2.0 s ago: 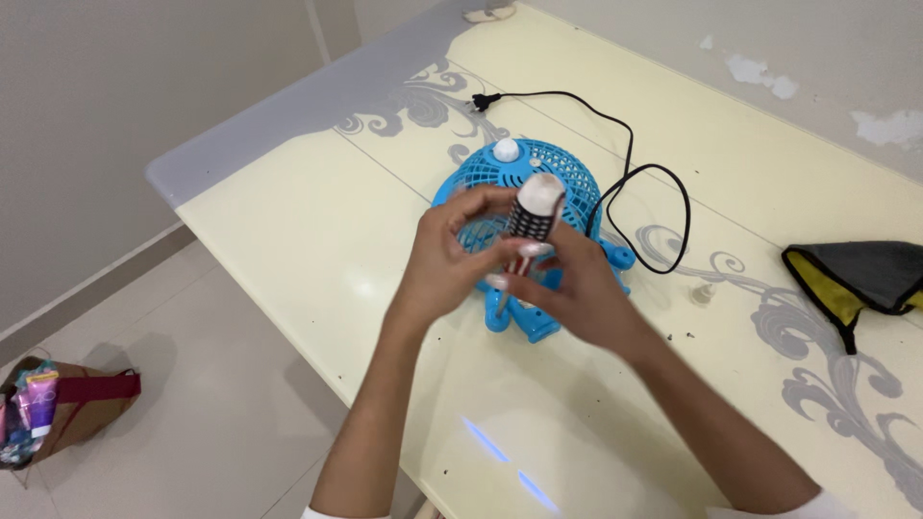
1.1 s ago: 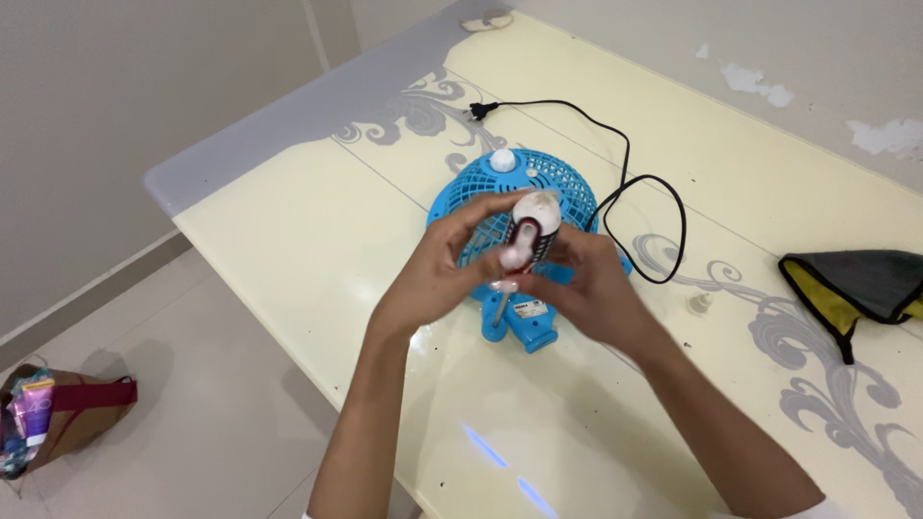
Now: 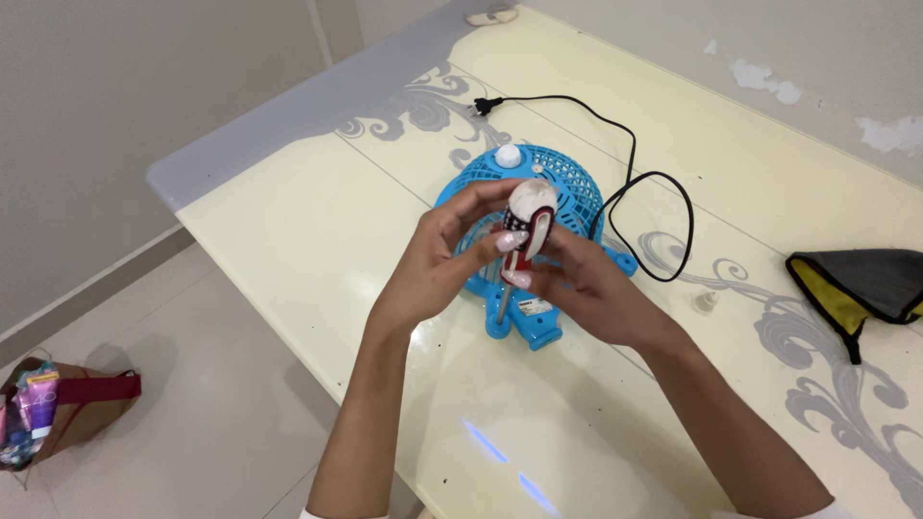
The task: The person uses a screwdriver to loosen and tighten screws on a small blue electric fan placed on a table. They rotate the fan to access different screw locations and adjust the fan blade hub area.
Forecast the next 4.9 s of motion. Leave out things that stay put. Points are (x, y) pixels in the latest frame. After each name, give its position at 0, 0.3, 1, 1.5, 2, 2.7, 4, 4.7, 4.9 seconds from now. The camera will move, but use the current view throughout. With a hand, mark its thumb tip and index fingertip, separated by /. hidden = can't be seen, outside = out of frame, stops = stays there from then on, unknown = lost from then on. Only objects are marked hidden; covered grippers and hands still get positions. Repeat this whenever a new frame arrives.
left hand: (519, 244)/(524, 187) (540, 259)/(518, 195) (533, 258)/(529, 203) (536, 263)/(523, 203) (538, 252)/(514, 189) (553, 255)/(537, 198) (544, 259)/(524, 201) (558, 268)/(544, 213) (532, 262)/(552, 206)
right hand: (519, 279)/(505, 241) (501, 277)/(517, 220) (512, 281)/(520, 220) (509, 282)/(521, 242) (506, 275)/(517, 237) (512, 280)/(519, 260) (508, 282)/(520, 250) (507, 285)/(527, 266) (521, 283)/(511, 270)

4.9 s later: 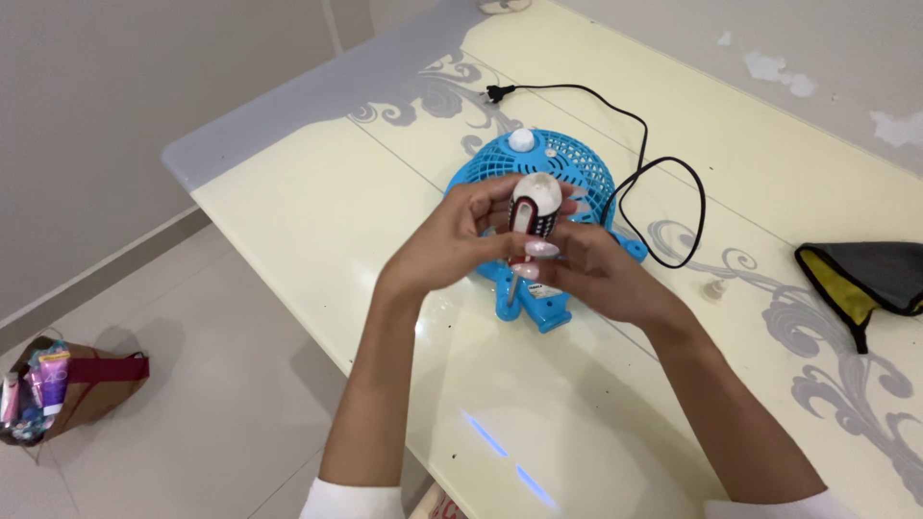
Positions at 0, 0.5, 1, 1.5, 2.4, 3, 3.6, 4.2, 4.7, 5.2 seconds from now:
flag-patterned screwdriver: (529, 231) (545, 229) (545, 236) (531, 240) (533, 240) (534, 240) (542, 257) (538, 244) (539, 240) (642, 154)
left hand: (542, 250)/(564, 194) (556, 241)/(541, 193) (555, 264)/(535, 195) (533, 254)/(557, 206) (531, 248)/(542, 192) (523, 231)/(539, 200) (525, 240)/(521, 169) (531, 241)/(520, 170) (525, 237)/(519, 172) (531, 247)/(511, 179)
right hand: (529, 272)/(519, 258) (514, 264)/(533, 233) (521, 269)/(526, 249) (528, 285)/(517, 264) (528, 277)/(520, 255) (510, 280)/(510, 236) (495, 243)/(498, 254) (481, 260)/(479, 268) (488, 240)/(504, 260) (557, 167)/(595, 204)

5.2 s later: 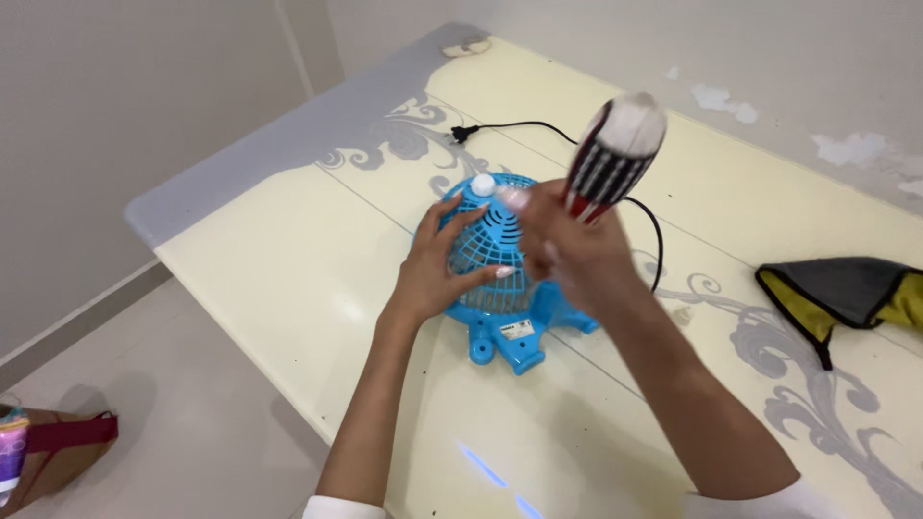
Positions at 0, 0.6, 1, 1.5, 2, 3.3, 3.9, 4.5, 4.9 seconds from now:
flag-patterned screwdriver: (594, 190) (714, 211) (677, 253) (684, 247) (702, 277) stops
small blue electric fan: (500, 259) (500, 242) (493, 238) (504, 250) (500, 259) (485, 238) (507, 255) (520, 266) (529, 273)
left hand: (503, 278)/(480, 212) (596, 275)/(593, 226) (592, 277)/(596, 238) (565, 281)/(553, 241) (442, 271)/(406, 252) (531, 306)/(517, 266) (530, 350)/(531, 309) (542, 301)/(527, 255) (580, 305)/(570, 260)
right hand: (518, 204)/(556, 237) (701, 206)/(700, 205) (667, 263)/(680, 260) (661, 231)/(668, 213) (531, 279)/(555, 249) (567, 301)/(548, 308) (559, 235)/(578, 185) (587, 269)/(604, 211) (631, 272)/(630, 244)

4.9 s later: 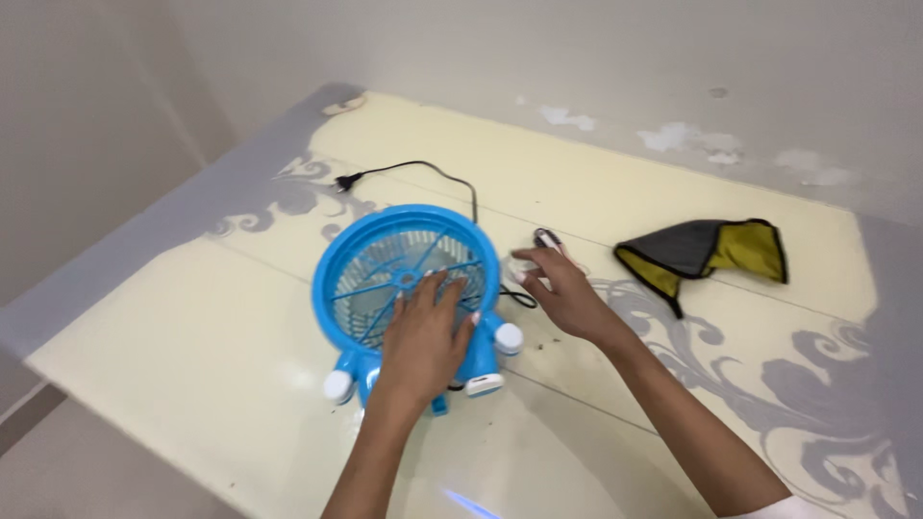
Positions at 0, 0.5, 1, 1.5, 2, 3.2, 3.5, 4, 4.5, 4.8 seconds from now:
flag-patterned screwdriver: (554, 249) (554, 249) (554, 249) (554, 249) (554, 249) (554, 249) (554, 249) (554, 249) (578, 253) (597, 229)
small white hub cap: hidden hidden (574, 296) (563, 245) (418, 267) (420, 290) (410, 290) stops
left hand: (473, 316)/(459, 277) (565, 318)/(568, 295) (565, 301)/(566, 292) (563, 255)/(555, 243) (403, 286)/(411, 259) (402, 315)/(413, 265) (409, 317)/(409, 265) (493, 299)/(489, 254) (533, 335)/(548, 314) (531, 334)/(544, 314)
right hand: (521, 278)/(517, 254) (591, 318)/(587, 299) (577, 317)/(576, 294) (564, 264)/(564, 234) (431, 284)/(427, 259) (436, 313)/(433, 279) (473, 277)/(471, 257) (574, 277)/(584, 256) (573, 264)/(574, 269) (581, 247)/(579, 246)

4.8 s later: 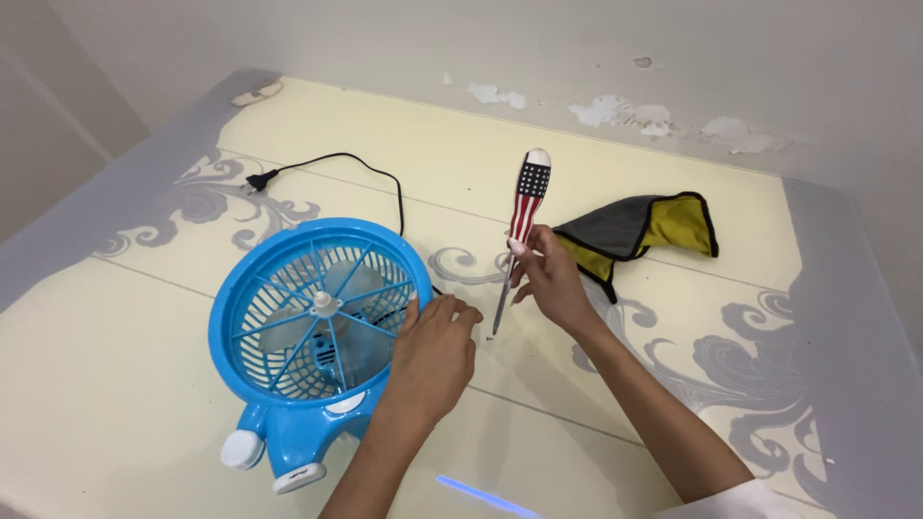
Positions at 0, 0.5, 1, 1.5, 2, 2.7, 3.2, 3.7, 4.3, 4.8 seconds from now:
flag-patterned screwdriver: (521, 228) (511, 230) (507, 177) (366, 186) (375, 184) (381, 183) (384, 182) (389, 182) (360, 200) (337, 212)
small white hub cap: (323, 303) (323, 303) (323, 303) (323, 303) (323, 303) (323, 303) (323, 303) (323, 303) (331, 327) (332, 325)
tiny metal screw: (489, 339) (489, 337) (450, 311) (330, 338) (333, 337) (338, 336) (341, 335) (334, 329) (338, 326) hidden
left hand: (466, 343)/(478, 319) (466, 340)/(478, 318) (435, 325)/(430, 282) (337, 350)/(330, 334) (335, 350)/(330, 327) (338, 348)/(338, 328) (342, 349)/(340, 324) (343, 346)/(334, 312) (325, 332)/(331, 316) (327, 334)/(336, 312)
right hand: (513, 244)/(513, 242) (506, 250)/(506, 246) (502, 198)/(492, 191) (376, 208)/(365, 198) (384, 207)/(373, 198) (387, 210)/(375, 196) (391, 212)/(378, 196) (387, 210)/(378, 180) (357, 233)/(361, 198) (335, 247)/(346, 221)

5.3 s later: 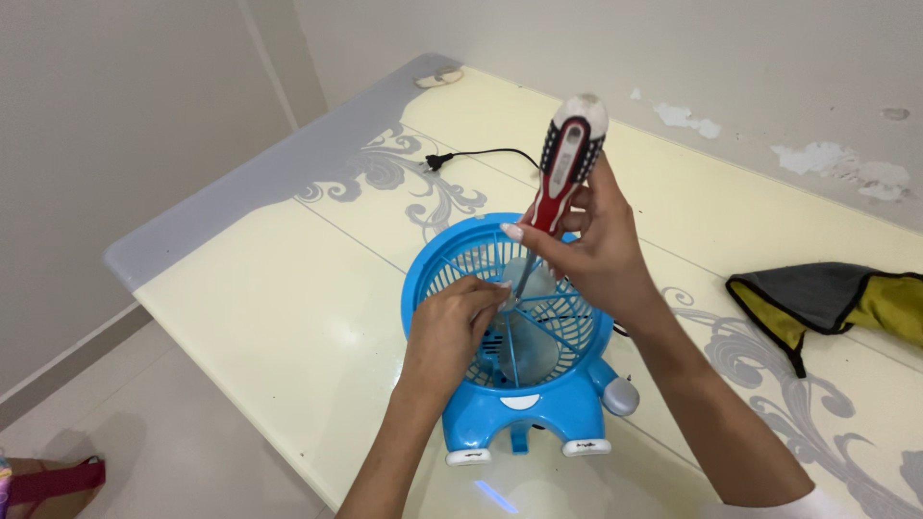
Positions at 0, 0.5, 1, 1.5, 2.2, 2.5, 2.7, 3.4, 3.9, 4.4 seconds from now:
right hand: (516, 229)/(543, 176) (513, 231)/(542, 208) (529, 227)/(536, 189) (555, 236)/(540, 197) (547, 232)/(539, 198) (521, 217)/(553, 204) (545, 222)/(544, 179) (561, 229)/(550, 181) (523, 234)/(549, 188) (536, 237)/(558, 215)

